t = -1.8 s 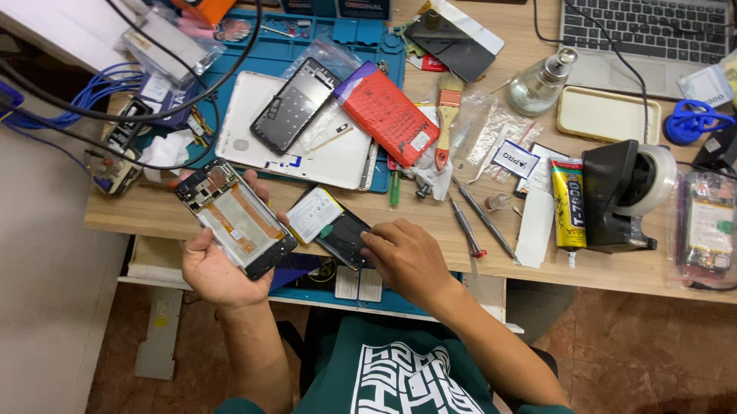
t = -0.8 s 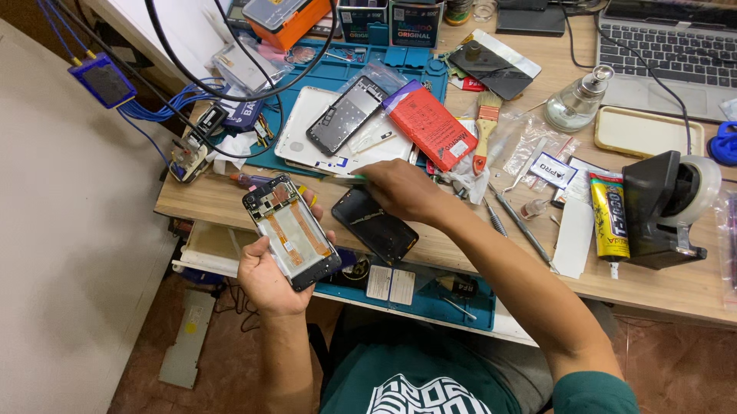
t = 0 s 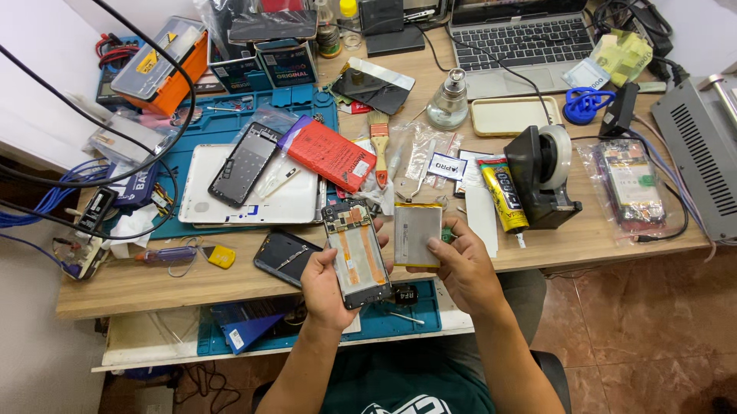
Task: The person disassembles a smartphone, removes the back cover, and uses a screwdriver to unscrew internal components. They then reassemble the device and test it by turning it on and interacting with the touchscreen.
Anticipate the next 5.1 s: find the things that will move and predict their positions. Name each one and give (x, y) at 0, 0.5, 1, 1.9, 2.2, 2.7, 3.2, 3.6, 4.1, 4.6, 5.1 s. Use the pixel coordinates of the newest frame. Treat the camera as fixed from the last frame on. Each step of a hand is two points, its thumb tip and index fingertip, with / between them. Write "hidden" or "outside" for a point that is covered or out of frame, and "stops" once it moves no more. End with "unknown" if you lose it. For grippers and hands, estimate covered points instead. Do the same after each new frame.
opened smartphone body: (356, 253) (373, 258) (385, 254) (382, 251) (385, 249) (397, 248) (399, 249) (395, 249) (393, 243) (397, 241) (399, 250)
silver phone battery with green tab: (418, 236) (466, 258) (433, 302) (436, 318) (442, 284) (405, 256) (401, 255) (397, 253) (393, 249) (398, 250) (401, 260)
left hand: (337, 258)/(352, 222) (356, 262)/(370, 230) (368, 256)/(388, 224) (361, 255)/(387, 221) (364, 253)/(393, 218) (377, 257)/(385, 219) (379, 258)/(384, 223) (379, 253)/(382, 217) (376, 254)/(399, 214) (370, 247)/(406, 215) (401, 250)/(402, 233)
right hand: (432, 246)/(431, 230) (478, 269)/(454, 231) (442, 296)/(433, 272) (438, 307)/(431, 297) (458, 275)/(456, 262) (416, 243)/(420, 227) (409, 243)/(416, 223) (404, 248)/(414, 228) (407, 252)/(410, 232) (415, 261)/(418, 265) (438, 253)/(438, 236)

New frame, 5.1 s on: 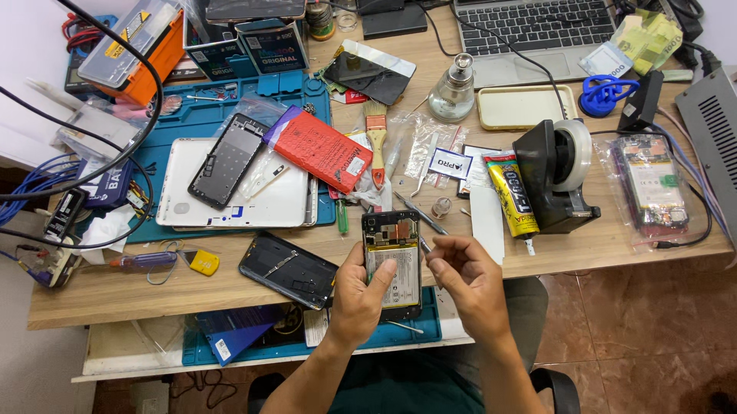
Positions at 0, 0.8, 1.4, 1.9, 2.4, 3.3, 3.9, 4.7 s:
opened smartphone body: (393, 265) (412, 270) (414, 273) (416, 277) (397, 264) (402, 256) (405, 265) (408, 265)
silver phone battery with green tab: (395, 276) (414, 284) (416, 287) (416, 290) (400, 273) (403, 266) (407, 276) (409, 277)
left hand: (394, 266)/(397, 244) (413, 275)/(416, 254) (416, 276)/(419, 255) (417, 280)/(420, 261) (402, 263)/(402, 241) (395, 271)/(399, 237) (400, 277)/(402, 247) (403, 281)/(410, 251)
right hand: (436, 267)/(436, 247) (425, 256)/(429, 230) (426, 257)/(430, 229) (428, 259)/(429, 232) (428, 273)/(435, 243) (409, 325)/(419, 267) (429, 273)/(435, 265) (437, 255)/(435, 258)

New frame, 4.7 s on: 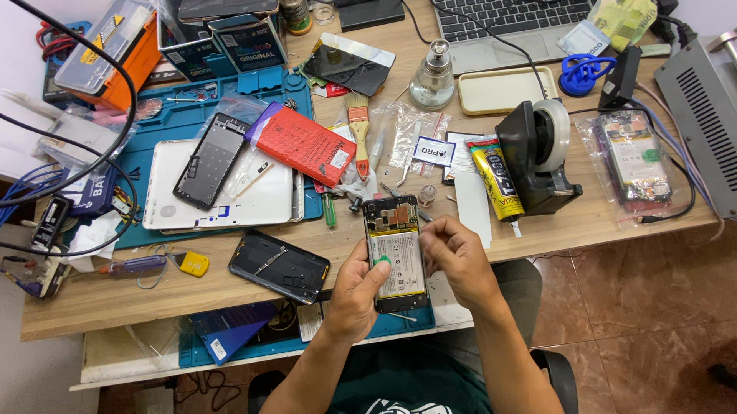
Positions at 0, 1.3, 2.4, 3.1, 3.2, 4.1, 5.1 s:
opened smartphone body: (395, 253) (392, 250) (384, 243) (368, 290) (372, 289) (337, 254) (348, 283)
silver phone battery with green tab: (396, 265) (393, 257) (388, 251) (375, 297) (380, 297) (345, 264) (352, 291)
silver precision screwdriver with red cap: (406, 235) (406, 235) (406, 235) (406, 235) (406, 235) (396, 228) (466, 269)
left hand: (390, 268)/(396, 240) (373, 240)/(384, 228) (375, 253)/(378, 244) (352, 244)/(373, 216) (347, 263)/(370, 225) (318, 228)/(324, 199) (332, 252)/(349, 207)
right hand: (424, 242)/(423, 245) (405, 283)/(415, 232) (396, 289)/(411, 238) (377, 359)/(376, 303) (383, 358)/(381, 299) (420, 250)/(420, 239) (451, 287)/(450, 263)

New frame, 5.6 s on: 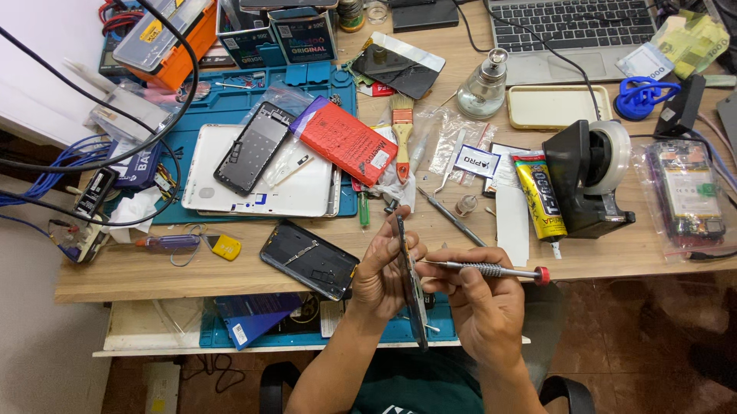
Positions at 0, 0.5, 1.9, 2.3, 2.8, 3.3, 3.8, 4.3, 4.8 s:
left hand: (399, 247)/(407, 215) (406, 244)/(410, 215) (407, 246)/(412, 216) (406, 247)/(411, 217) (404, 248)/(409, 218) (403, 248)/(410, 218) (404, 248)/(410, 216) (406, 248)/(412, 216) (416, 246)/(417, 211)
right hand: (469, 275)/(460, 268) (441, 271)/(452, 267) (444, 272)/(452, 267) (443, 273)/(451, 267) (439, 274)/(447, 269) (439, 275)/(447, 270) (440, 275)/(448, 269) (442, 275)/(451, 269) (458, 271)/(467, 265)

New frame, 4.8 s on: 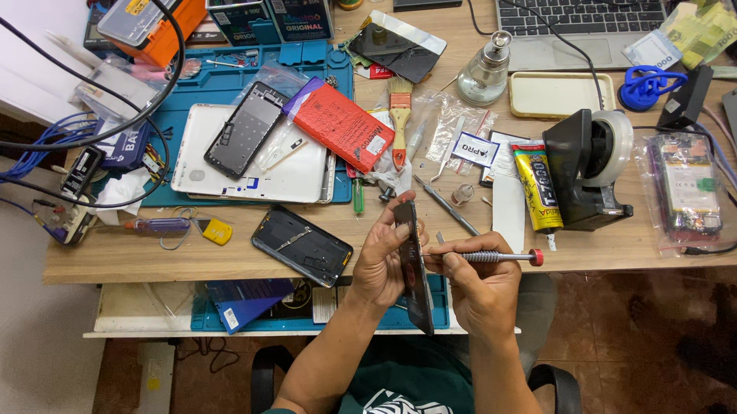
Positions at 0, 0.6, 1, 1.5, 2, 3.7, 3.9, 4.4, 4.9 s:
opened smartphone body: (413, 267) (419, 271) (419, 272) (419, 272) (420, 273) (336, 279) (344, 280) (356, 284) (373, 263)
silver phone battery with green tab: hidden hidden hidden hidden hidden (342, 285) (350, 288) (362, 292) (377, 274)
silver precision screwdriver with red cap: (484, 256) (491, 261) (491, 261) (491, 262) (492, 262) (372, 215) stops
left hand: (409, 234)/(412, 198) (416, 236)/(420, 199) (416, 237)/(419, 200) (416, 238)/(419, 199) (417, 238)/(420, 199) (318, 250)/(325, 209) (329, 248)/(351, 203) (344, 251)/(366, 205) (356, 239)/(385, 190)
right hand: (451, 260)/(461, 254) (458, 265)/(469, 258) (458, 267)/(469, 258) (458, 268)/(467, 260) (460, 269)/(469, 261) (435, 371)/(423, 352) unknown

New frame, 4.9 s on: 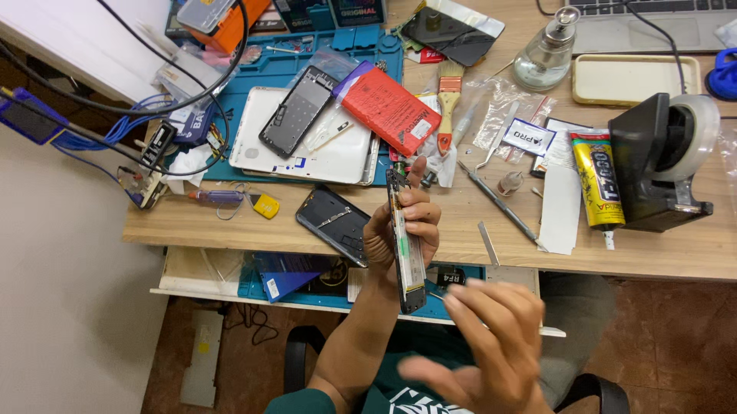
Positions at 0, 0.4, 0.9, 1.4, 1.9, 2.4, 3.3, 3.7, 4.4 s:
opened smartphone body: (405, 239) (410, 239) (462, 224) (461, 224) (467, 233) (470, 239) (463, 247) (459, 251) (474, 241)
silver phone battery with green tab: (409, 250) (416, 250) (465, 232) (462, 233) (465, 244) (469, 249) (460, 256) (458, 260) (472, 249)
left hand: (390, 213)/(422, 167) (393, 211)/(440, 155) (432, 240)/(453, 226) (441, 238)/(449, 237) (446, 246)/(455, 242) (460, 252)/(464, 246) (454, 233)/(450, 249) (445, 227)/(438, 253) (467, 276)/(460, 265)
right hand: (401, 376)/(447, 309) (429, 293)/(425, 281) (474, 263)/(468, 265) (465, 261)/(460, 263) (490, 259)/(492, 251) (477, 254)/(483, 240) (467, 250)/(478, 251) (463, 252)/(477, 255) (481, 245)/(487, 242)

